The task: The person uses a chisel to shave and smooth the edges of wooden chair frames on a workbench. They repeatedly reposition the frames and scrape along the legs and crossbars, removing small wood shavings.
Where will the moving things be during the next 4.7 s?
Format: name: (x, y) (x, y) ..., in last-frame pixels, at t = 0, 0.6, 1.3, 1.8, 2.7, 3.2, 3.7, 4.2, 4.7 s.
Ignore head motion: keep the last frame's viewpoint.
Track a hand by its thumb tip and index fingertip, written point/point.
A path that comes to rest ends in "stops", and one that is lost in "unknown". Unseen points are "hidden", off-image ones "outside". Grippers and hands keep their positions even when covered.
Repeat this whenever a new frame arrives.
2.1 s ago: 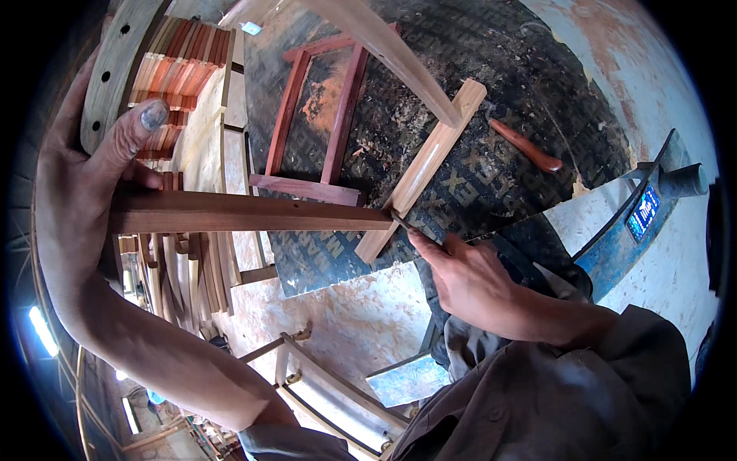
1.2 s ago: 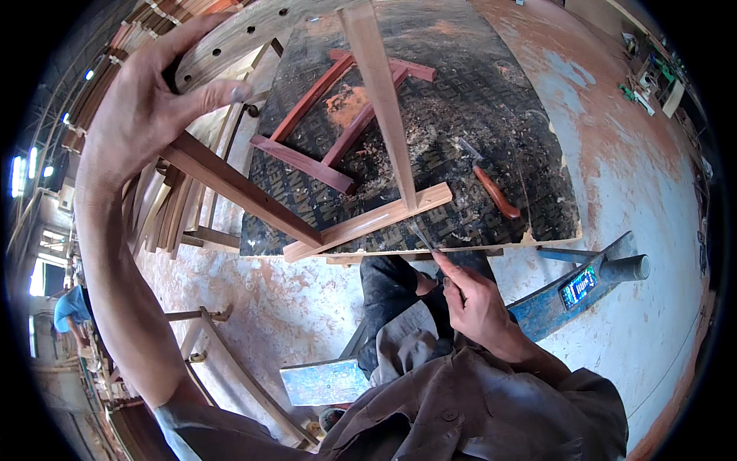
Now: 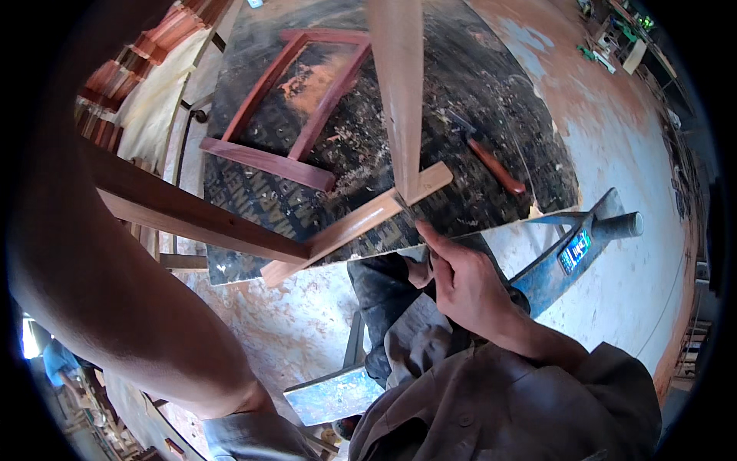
light wooden chair frame: (400, 86) (408, 93) (406, 85) (363, 74) (322, 84) (326, 83) (325, 81) (310, 94) (382, 70)
chisel with dark brown handle: (417, 221) (426, 228) (438, 225) (466, 216) (470, 197) (467, 200) (505, 188) (482, 207) (563, 153)
right hand: (435, 264)/(423, 217) (444, 266)/(427, 226) (443, 271)/(429, 231) (441, 262)/(432, 221) (435, 255)/(429, 211) (434, 257)/(426, 214) (469, 247)/(455, 213) (447, 265)/(442, 223) (522, 176)/(520, 158)

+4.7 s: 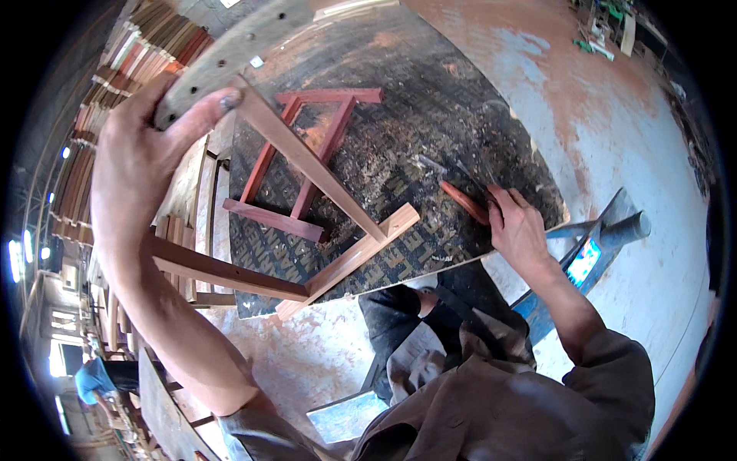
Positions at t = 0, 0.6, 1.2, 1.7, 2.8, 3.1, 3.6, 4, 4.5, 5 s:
light wooden chair frame: (311, 165) (311, 170) (326, 161) (320, 161) (330, 159) (338, 159) (332, 162) (331, 150) (342, 191) (335, 161)
chisel with dark brown handle: (484, 191) (468, 223) stops
scraper with orange-red handle: (454, 192) (450, 193) (430, 244) (412, 228) (411, 229) (420, 271) (410, 262) (416, 271) (408, 241) (412, 240)
left hand: (233, 103)/(190, 105) (232, 103)/(184, 106) (228, 101)/(173, 87) (219, 104)/(165, 89) (235, 102)/(178, 90) (277, 97)/(207, 100) (284, 93)/(219, 89) (279, 99)/(218, 98) (306, 89)/(253, 83) (292, 75)/(244, 77)
right hand: (496, 205)/(493, 187) (468, 226)/(466, 191) (440, 270)/(431, 237) (425, 258)/(421, 223) (423, 256)/(416, 226) (445, 299)/(431, 266) (426, 282)/(411, 250) (437, 296)/(421, 263) (436, 249)/(415, 226) (436, 247)/(414, 224)

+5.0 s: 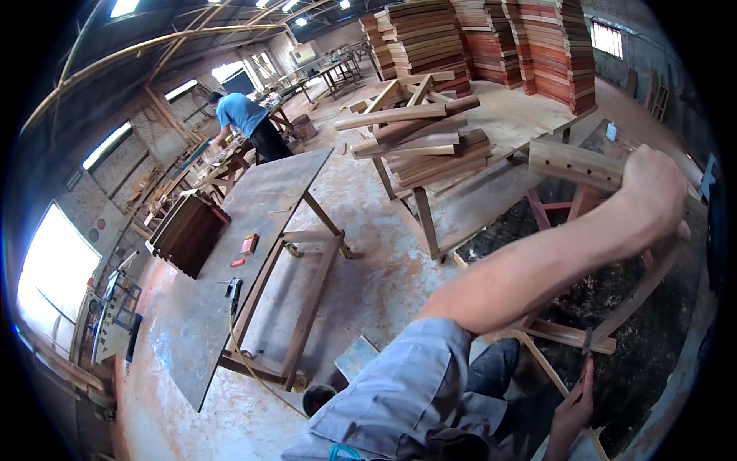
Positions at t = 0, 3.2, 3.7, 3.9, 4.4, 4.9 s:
light wooden chair frame: (640, 288) hidden hidden (660, 266) (640, 236) (653, 275)
scraper with orange-red handle: (587, 362) (553, 334) (561, 330) (561, 331) (558, 330) (556, 349)
right hand: (583, 381)/(593, 356) (548, 344)/(544, 336) (553, 343)/(554, 333) (545, 351)/(565, 323) (554, 335)/(545, 337) (540, 377)/(563, 347)

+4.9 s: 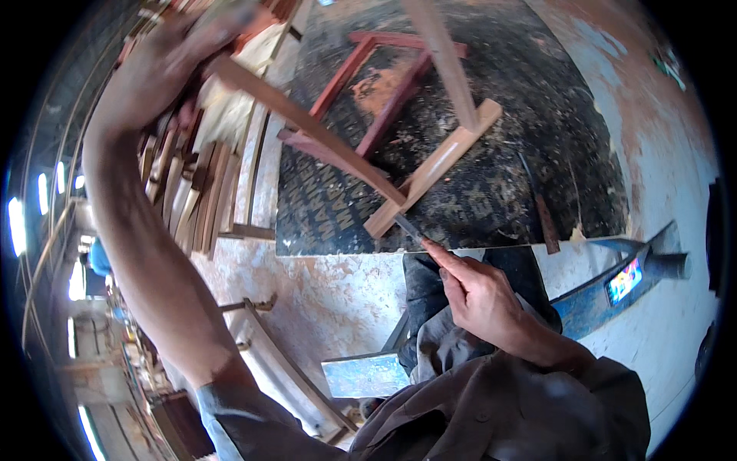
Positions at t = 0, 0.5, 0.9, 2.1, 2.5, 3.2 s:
light wooden chair frame: (447, 63) (375, 79) (365, 87) (408, 69) (412, 72) (383, 47)
scraper with orange-red handle: (428, 244) (420, 237) (421, 237) (425, 237) (405, 221) (567, 174)
left hand: (225, 29)/(220, 45) outside/(227, 78) (263, 4)/(224, 76) outside/(236, 66) (266, 10)/(218, 75) (180, 70)/(174, 65)
right hand: (446, 279)/(431, 237) (436, 266)/(418, 227) (430, 257)/(412, 217) (441, 267)/(422, 222) (427, 258)/(408, 214) (556, 203)/(569, 168)

